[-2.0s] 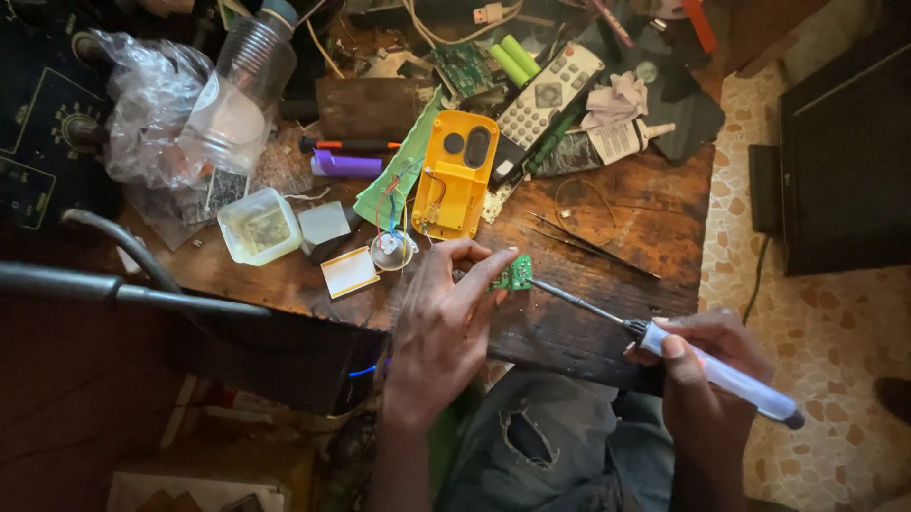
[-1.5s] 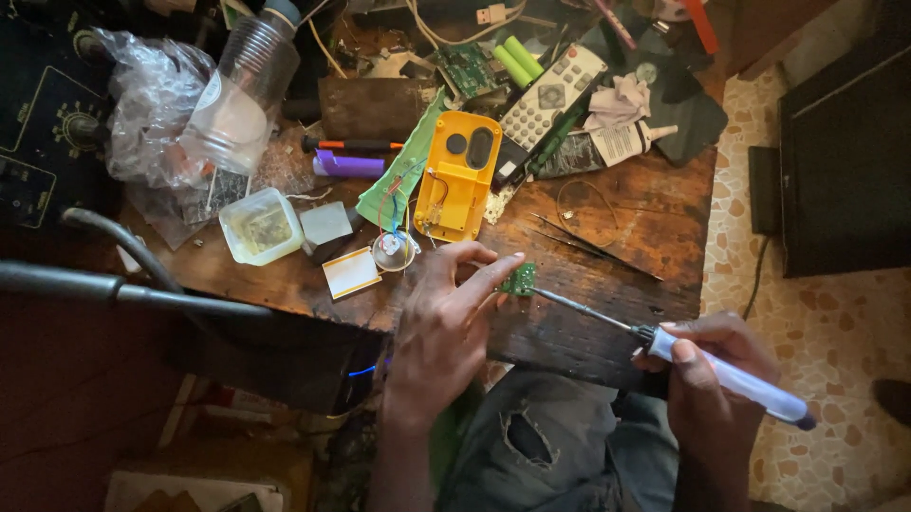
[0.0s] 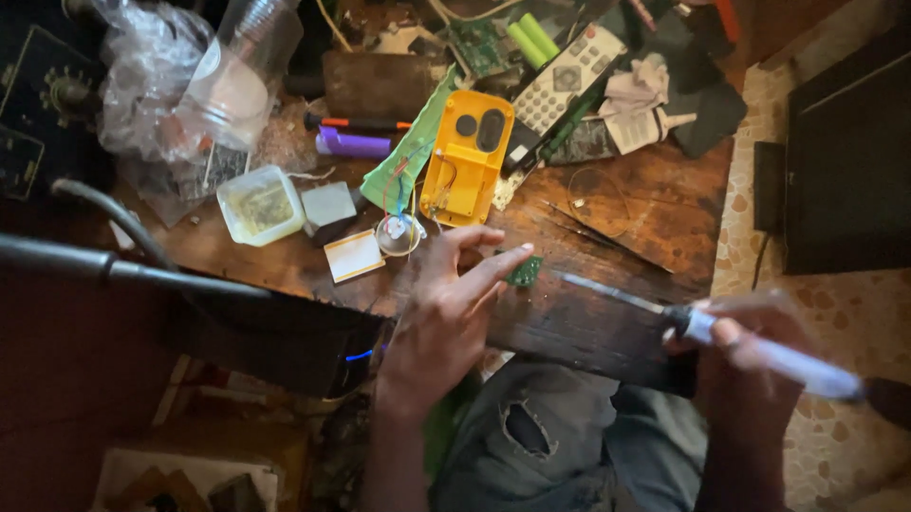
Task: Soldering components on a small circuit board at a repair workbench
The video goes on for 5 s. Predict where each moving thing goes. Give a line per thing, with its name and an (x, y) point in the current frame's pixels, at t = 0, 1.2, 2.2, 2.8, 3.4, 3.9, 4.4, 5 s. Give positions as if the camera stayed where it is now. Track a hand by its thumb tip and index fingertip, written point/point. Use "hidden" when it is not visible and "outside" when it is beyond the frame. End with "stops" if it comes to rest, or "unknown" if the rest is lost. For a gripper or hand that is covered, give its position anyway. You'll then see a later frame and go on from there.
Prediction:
soldering iron with pale blue handle: (712, 330) (682, 302) (682, 303) (685, 304) (679, 308) (682, 307) (681, 313) (690, 318)
left hand: (501, 288)/(525, 247) (481, 284)/(524, 241) (483, 283)/(525, 241) (492, 279)/(527, 243) (490, 280)/(528, 242) (487, 284)/(520, 233) (510, 285)/(515, 232) (514, 291)/(516, 243)
right hand: (717, 327)/(704, 320) (684, 298)/(673, 290) (684, 299)/(674, 291) (687, 299)/(676, 291) (675, 304)/(669, 293) (684, 307)/(675, 296) (683, 312)/(678, 300) (692, 318)/(686, 305)

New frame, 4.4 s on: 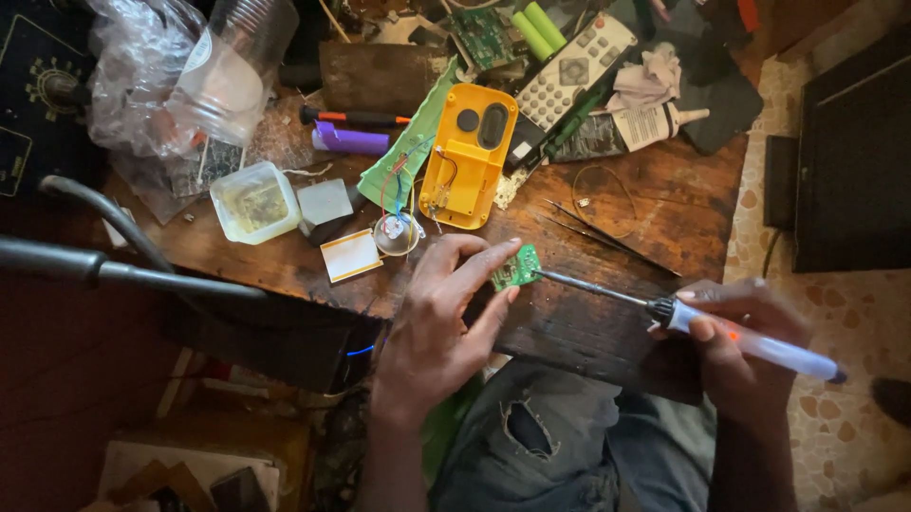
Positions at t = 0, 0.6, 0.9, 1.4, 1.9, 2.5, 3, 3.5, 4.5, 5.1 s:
left hand: (512, 290)/(518, 235) (516, 296)/(519, 246) (514, 297)/(518, 246) (517, 297)/(521, 247) (519, 297)/(521, 248) (518, 298)/(523, 248) (519, 291)/(534, 253) stops
right hand: (694, 320)/(688, 306) (704, 327)/(696, 312) (694, 326)/(690, 307) (699, 329)/(696, 312) (696, 331)/(693, 312) (693, 334)/(692, 316) (693, 333)/(690, 319) (689, 333)/(685, 316) (690, 335)/(687, 317) (698, 346)/(686, 316)

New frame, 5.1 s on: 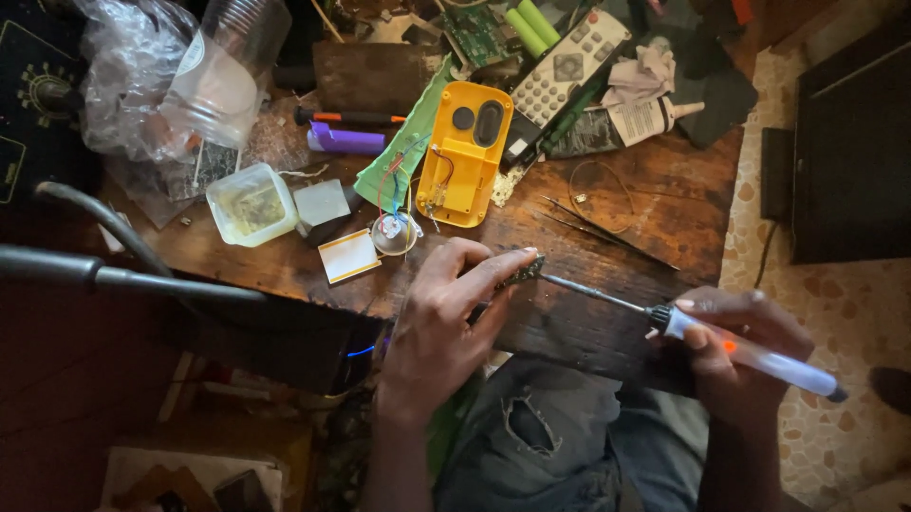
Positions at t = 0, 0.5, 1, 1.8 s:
left hand: (512, 289)/(532, 246) (507, 287)/(532, 244) (510, 289)/(522, 235) (517, 290)/(514, 230)
right hand: (698, 341)/(686, 311) (687, 329)/(685, 308) (705, 323)/(696, 308) (687, 319)/(686, 305)

